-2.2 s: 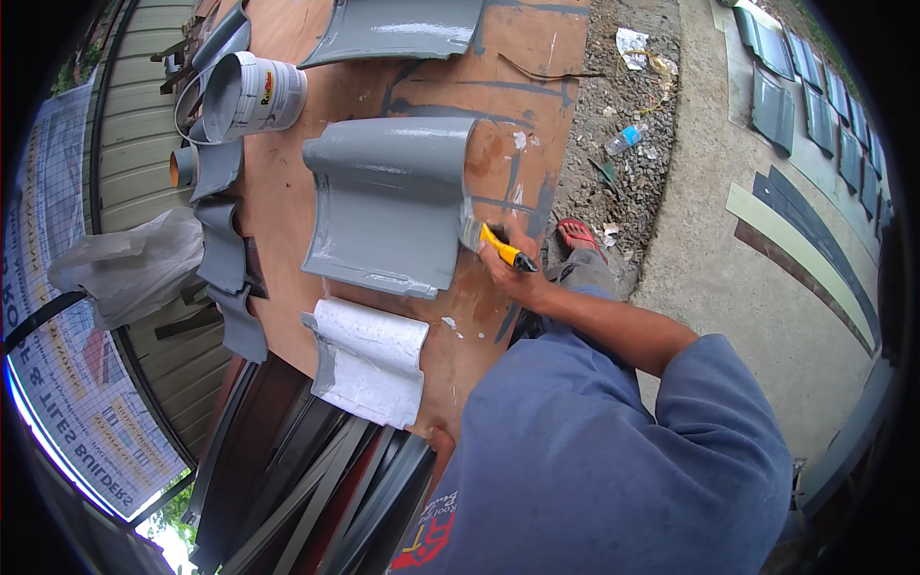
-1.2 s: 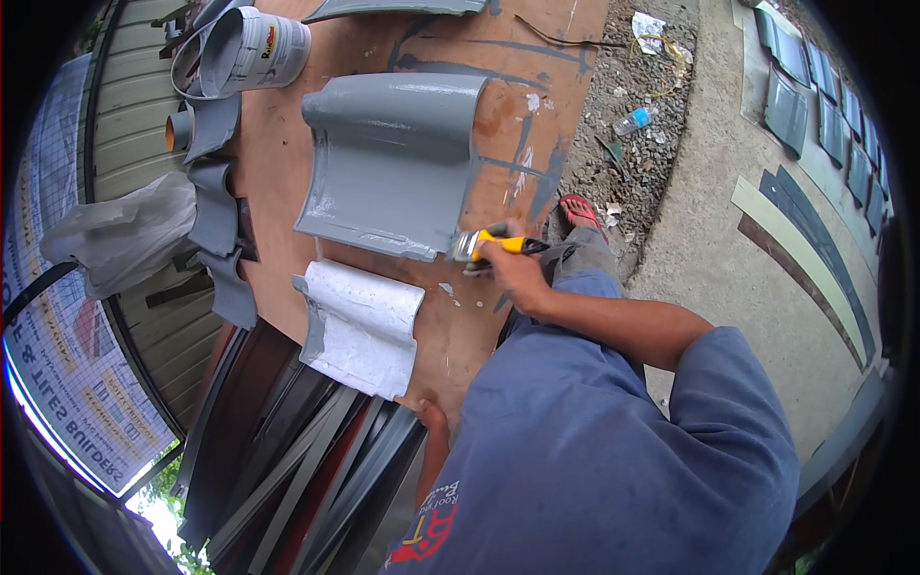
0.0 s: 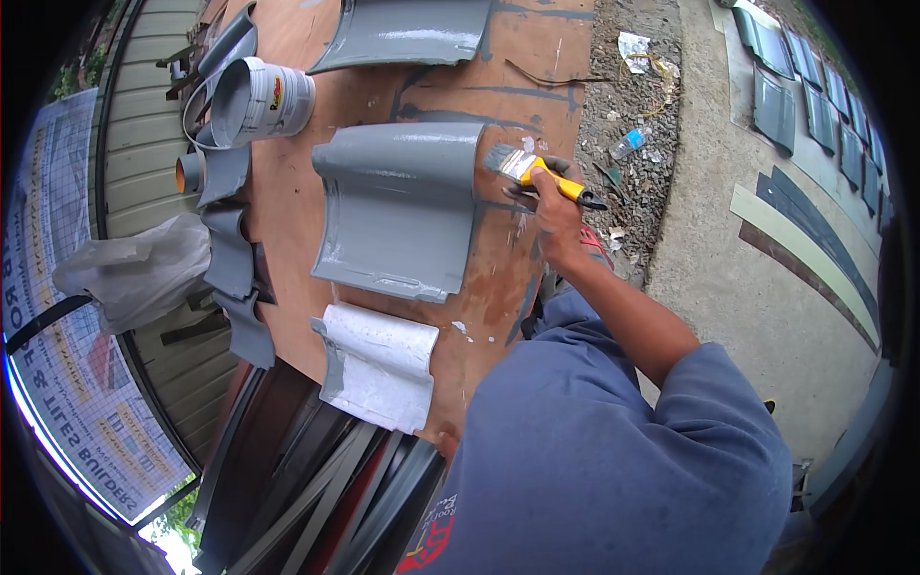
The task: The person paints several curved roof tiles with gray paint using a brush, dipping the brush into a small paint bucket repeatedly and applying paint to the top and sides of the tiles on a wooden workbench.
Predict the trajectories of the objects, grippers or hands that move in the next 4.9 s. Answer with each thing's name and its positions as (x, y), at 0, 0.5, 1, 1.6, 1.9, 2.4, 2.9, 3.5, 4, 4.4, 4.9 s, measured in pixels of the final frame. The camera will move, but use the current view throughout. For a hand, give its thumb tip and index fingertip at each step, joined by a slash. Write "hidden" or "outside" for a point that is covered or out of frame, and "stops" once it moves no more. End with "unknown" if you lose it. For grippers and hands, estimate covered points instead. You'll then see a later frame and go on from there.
yellow-handled paintbrush: (538, 174) (545, 152) (542, 130) (573, 148) (574, 145) (573, 145) (573, 146) (571, 148) (578, 139) (603, 127) (490, 75)
small white paint bucket: (263, 102) (263, 102) (263, 102) (263, 102) (263, 102) (260, 98) (247, 106) (251, 101) (255, 115) (256, 187) (265, 237)
left hand: (440, 427)/(438, 440) (446, 441)/(444, 444) (315, 409)/(309, 408) (176, 145)/(180, 155) (176, 127)/(191, 127) (247, 98)/(233, 99) (272, 148)/(269, 143) (227, 126)/(203, 129) (196, 138)/(202, 145) (206, 219)/(217, 226) (231, 320)/(228, 317)
right hand: (529, 172)/(532, 165) (544, 148)/(542, 140) (542, 123)/(543, 120) (578, 144)/(573, 134) (581, 141)/(577, 131) (578, 142)/(576, 131) (579, 143)/(576, 133) (576, 143)/(576, 134) (591, 137)/(571, 139) (614, 120)/(594, 121) (504, 68)/(491, 68)

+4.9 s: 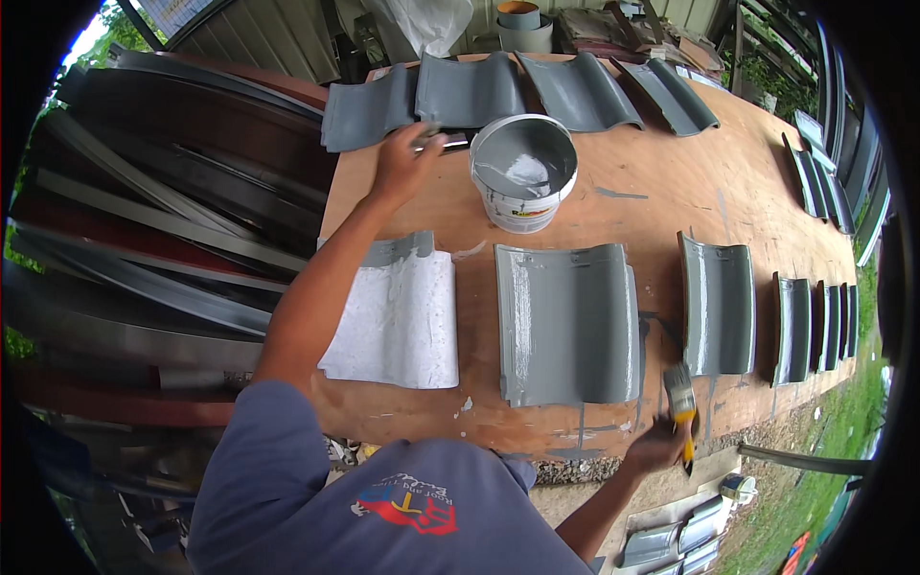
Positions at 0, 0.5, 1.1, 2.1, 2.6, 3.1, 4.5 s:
yellow-handled paintbrush: (683, 414) (596, 131) (526, 146) (361, 338) (362, 260) (356, 283) (343, 385)
left hand: (442, 143)/(438, 132) (279, 407)/(276, 403) (312, 403)/(313, 401) (315, 361)/(327, 366) stops
right hand: (689, 427)/(686, 412) (606, 124)/(600, 115) (520, 137)/(529, 147) (362, 346)/(364, 331) (357, 271)/(357, 261) (354, 291)/(353, 282) (347, 387)/(336, 373)

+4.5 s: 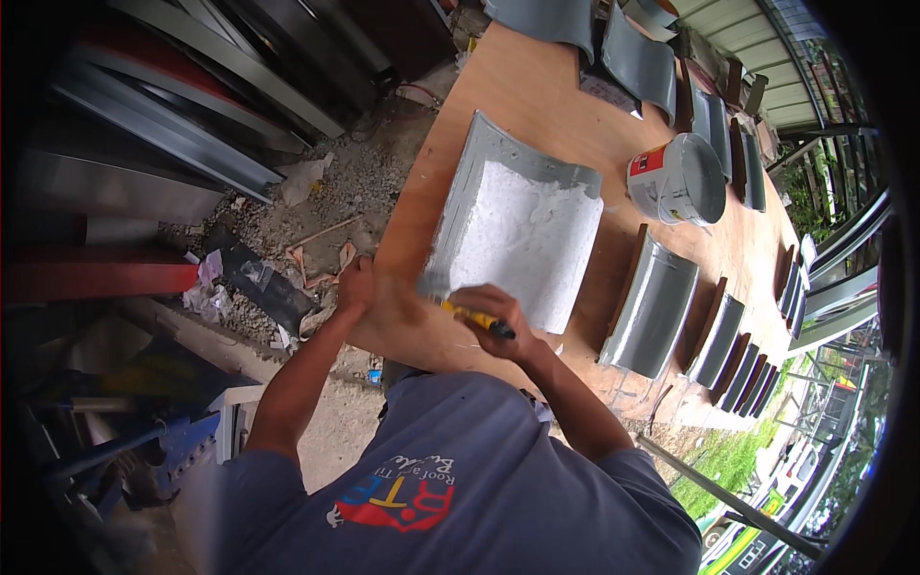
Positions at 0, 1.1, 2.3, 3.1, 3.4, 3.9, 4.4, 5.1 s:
yellow-handled paintbrush: (463, 312) (528, 133) (461, 297) (718, 191) (724, 192) (698, 230) (517, 277) (528, 229)
right hand: (463, 313)/(459, 295) (519, 131)/(520, 122) (468, 301)/(465, 287) (718, 188)/(717, 194) (727, 185)/(722, 197) (700, 220)/(691, 215) (527, 280)/(523, 270) (533, 228)/(539, 220)

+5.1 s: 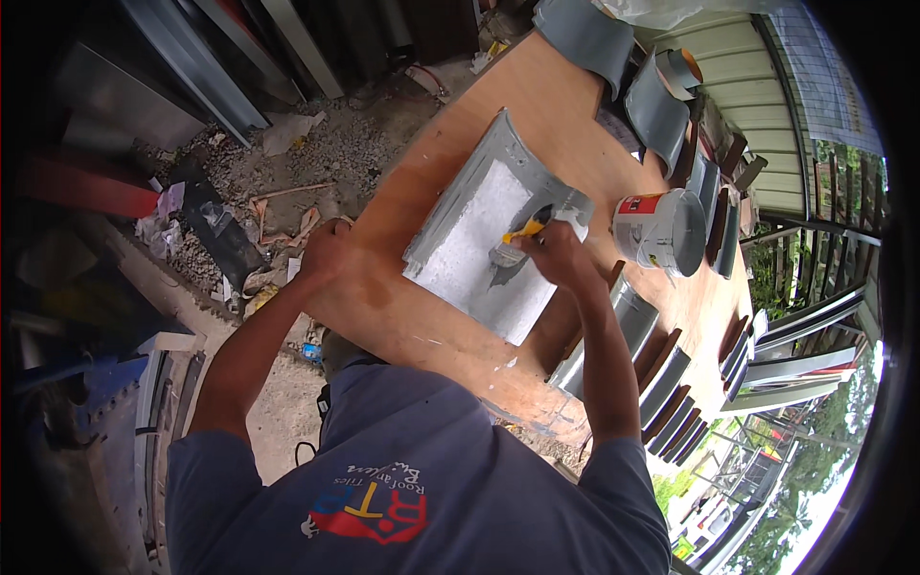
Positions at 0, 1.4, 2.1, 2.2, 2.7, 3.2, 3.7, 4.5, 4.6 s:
yellow-handled paintbrush: (519, 237) (486, 287) (500, 232) (481, 258) (726, 274) (700, 253) (681, 276) (510, 225) (538, 189)
left hand: (344, 221)/(347, 230) (346, 222)/(350, 230) (342, 220)/(347, 227) (340, 220)/(345, 228) (331, 216)/(342, 226) (325, 216)/(332, 223) (338, 213)/(337, 218) (343, 218)/(345, 227) (345, 219)/(347, 228)
right hand: (524, 238)/(531, 231) (494, 286)/(496, 277) (503, 237)/(507, 228) (489, 264)/(492, 255) (722, 265)/(718, 268) (700, 246)/(695, 253) (687, 280)/(677, 271) (510, 236)/(513, 224) (534, 195)/(538, 187)

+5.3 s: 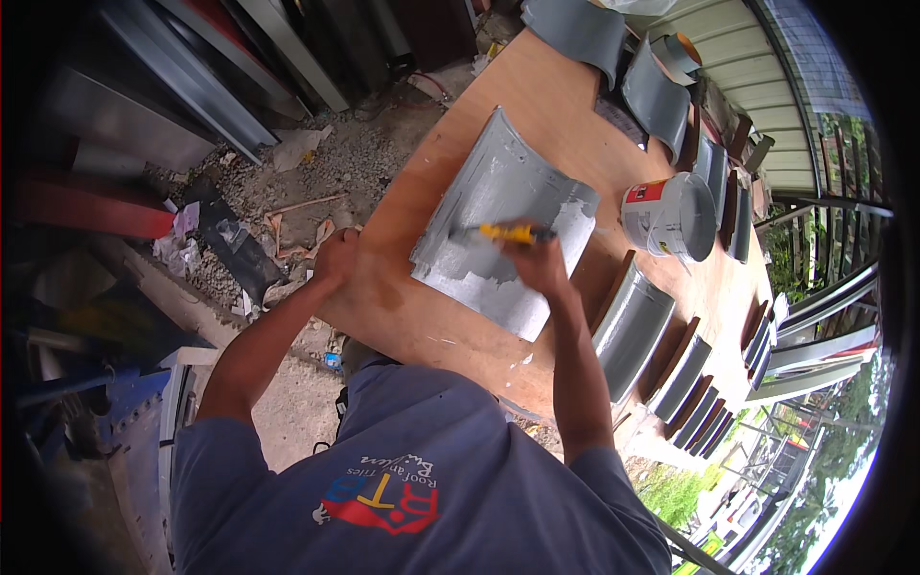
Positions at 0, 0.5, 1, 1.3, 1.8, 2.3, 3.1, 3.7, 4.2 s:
yellow-handled paintbrush: (494, 233) (515, 200) (528, 217) (538, 195) (551, 223) (505, 289) (492, 323) (488, 309) (452, 290)
right hand: (500, 240)/(499, 230) (516, 210)/(517, 202) (528, 223)/(532, 217) (538, 207)/(540, 200) (550, 227)/(560, 230) (518, 300)/(514, 286) (484, 314)/(489, 306) (481, 307)/(486, 298) (453, 292)/(455, 279)

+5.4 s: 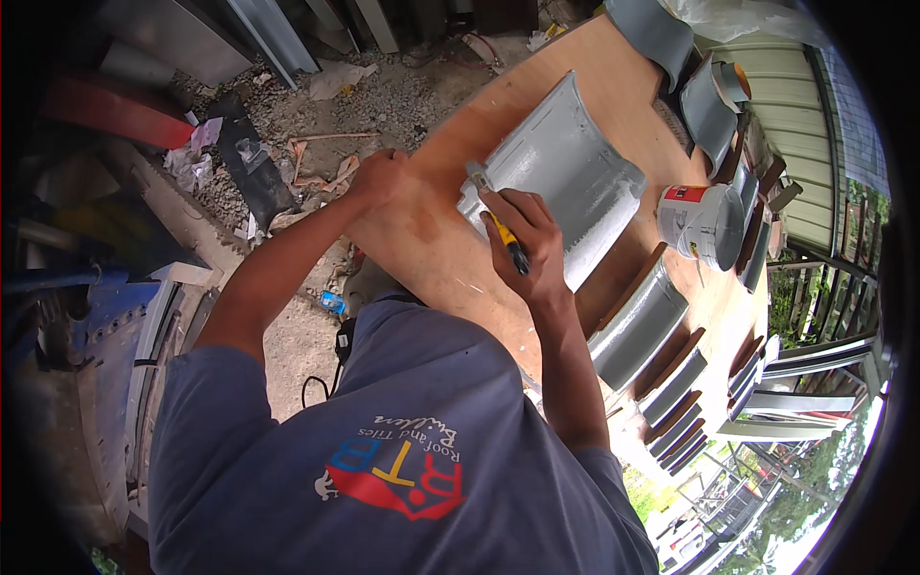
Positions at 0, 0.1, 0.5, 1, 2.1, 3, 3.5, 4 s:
yellow-handled paintbrush: (496, 218) (500, 214) (514, 207) (502, 211) (530, 267) (521, 275) (616, 170) (620, 247)
left hand: (398, 151)/(400, 162) (398, 151)/(399, 162) (399, 151)/(400, 162) (398, 152)/(399, 162) (396, 154)/(397, 163) (390, 156)/(392, 167) (383, 156)/(386, 169) (376, 158)/(383, 169)
right hand: (494, 219)/(492, 195) (499, 219)/(492, 193) (506, 211)/(503, 185) (503, 220)/(507, 201) (530, 264)/(527, 246) (525, 283)/(528, 260) (618, 181)/(622, 173) (624, 259)/(627, 248)

